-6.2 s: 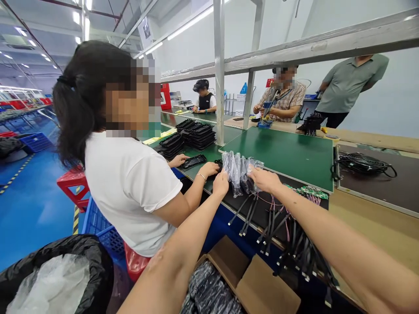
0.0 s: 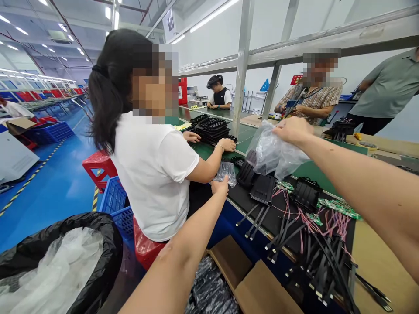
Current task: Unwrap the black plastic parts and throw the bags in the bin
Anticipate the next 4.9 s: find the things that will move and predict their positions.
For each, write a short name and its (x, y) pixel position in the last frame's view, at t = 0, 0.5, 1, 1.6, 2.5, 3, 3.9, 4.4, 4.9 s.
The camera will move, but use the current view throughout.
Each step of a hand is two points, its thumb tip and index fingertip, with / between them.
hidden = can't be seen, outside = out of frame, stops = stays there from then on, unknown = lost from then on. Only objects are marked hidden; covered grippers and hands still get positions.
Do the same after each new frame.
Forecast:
bunch of clear plastic bags: (275, 153) (294, 139) (254, 211) (260, 159) (249, 286) outside (71, 297) hidden hidden
right hand: (274, 131)/(278, 130) (303, 117)/(304, 119) (232, 182)/(235, 178) (256, 134)/(263, 134) unknown

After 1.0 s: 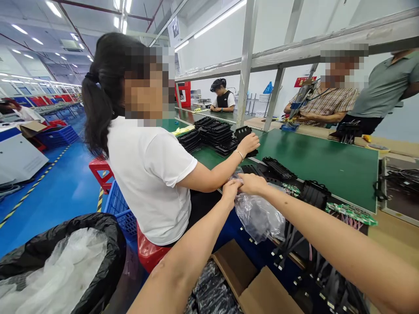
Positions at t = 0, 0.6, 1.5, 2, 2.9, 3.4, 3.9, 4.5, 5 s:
bunch of clear plastic bags: (259, 214) (265, 161) (256, 292) outside (74, 296) hidden hidden hidden hidden
left hand: (244, 169)/(243, 169) (240, 180)/(235, 179) (251, 258)/(248, 238) outside outside/(71, 308) outside outside outside outside
right hand: (236, 183)/(239, 180) (261, 135)/(268, 136) unknown

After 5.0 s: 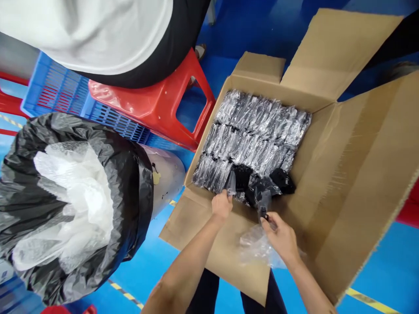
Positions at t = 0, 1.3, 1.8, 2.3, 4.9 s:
bunch of clear plastic bags: (261, 247) hidden (233, 229) (224, 223) (288, 171)
left hand: (232, 197)/(228, 196) (214, 194)/(211, 190) (215, 195)/(213, 192) (215, 189)/(211, 189) (235, 201)/(232, 200)

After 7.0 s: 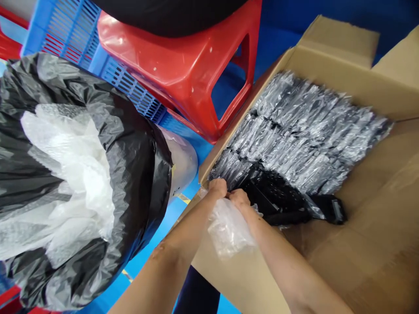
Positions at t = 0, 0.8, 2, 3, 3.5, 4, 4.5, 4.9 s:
bunch of clear plastic bags: (229, 227) (228, 235) (296, 300) (304, 253) outside (118, 247) (55, 185) (59, 193)
right hand: (225, 195)/(229, 197) (233, 194)/(236, 197) (275, 232)/(275, 222) (281, 191)/(282, 198) (260, 269)/(278, 300) (94, 214)/(104, 203) (251, 194)/(262, 185) (304, 232)/(307, 220)

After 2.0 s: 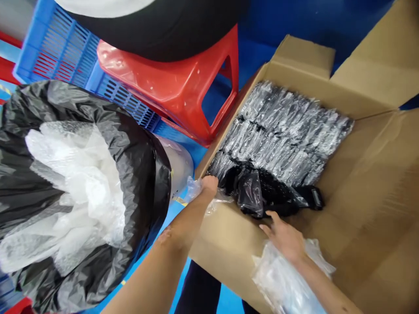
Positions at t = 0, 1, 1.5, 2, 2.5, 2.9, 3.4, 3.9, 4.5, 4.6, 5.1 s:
bunch of clear plastic bags: (287, 279) (288, 235) outside (130, 242) (66, 195) (70, 202) stops
clear plastic bag: hidden hidden hidden hidden hidden (248, 196) (255, 199) (266, 218) (260, 289) (247, 263) (281, 228)
clear plastic bag: hidden hidden hidden hidden hidden hidden hidden hidden (230, 189) (232, 191) (244, 209)
left hand: (221, 185)/(217, 181) (217, 217)/(225, 217) unknown
right hand: (266, 223)/(266, 214) (266, 185)/(268, 191) (246, 242)/(261, 264) (117, 209)/(122, 202) (243, 191)/(252, 182) (289, 219)/(292, 209) (250, 209)/(253, 222) (273, 240)/(273, 243) (236, 223)/(238, 207) (234, 210)/(233, 209) (254, 184)/(254, 188)

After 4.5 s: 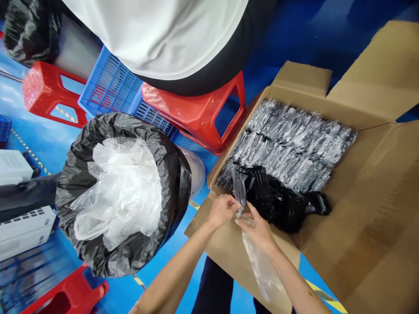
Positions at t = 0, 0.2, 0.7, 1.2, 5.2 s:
clear plastic bag: (262, 266) (252, 248) (284, 224) hidden hidden
clear plastic bag: (239, 189) (240, 192) (250, 205) (236, 197) hidden
left hand: (237, 204)/(237, 207) (235, 205)/(235, 207) (238, 230)/(244, 230) (226, 206)/(223, 203) (147, 178)/(144, 177)
right hand: (244, 218)/(246, 205) (242, 207)/(241, 208) (261, 186)/(261, 191) unknown

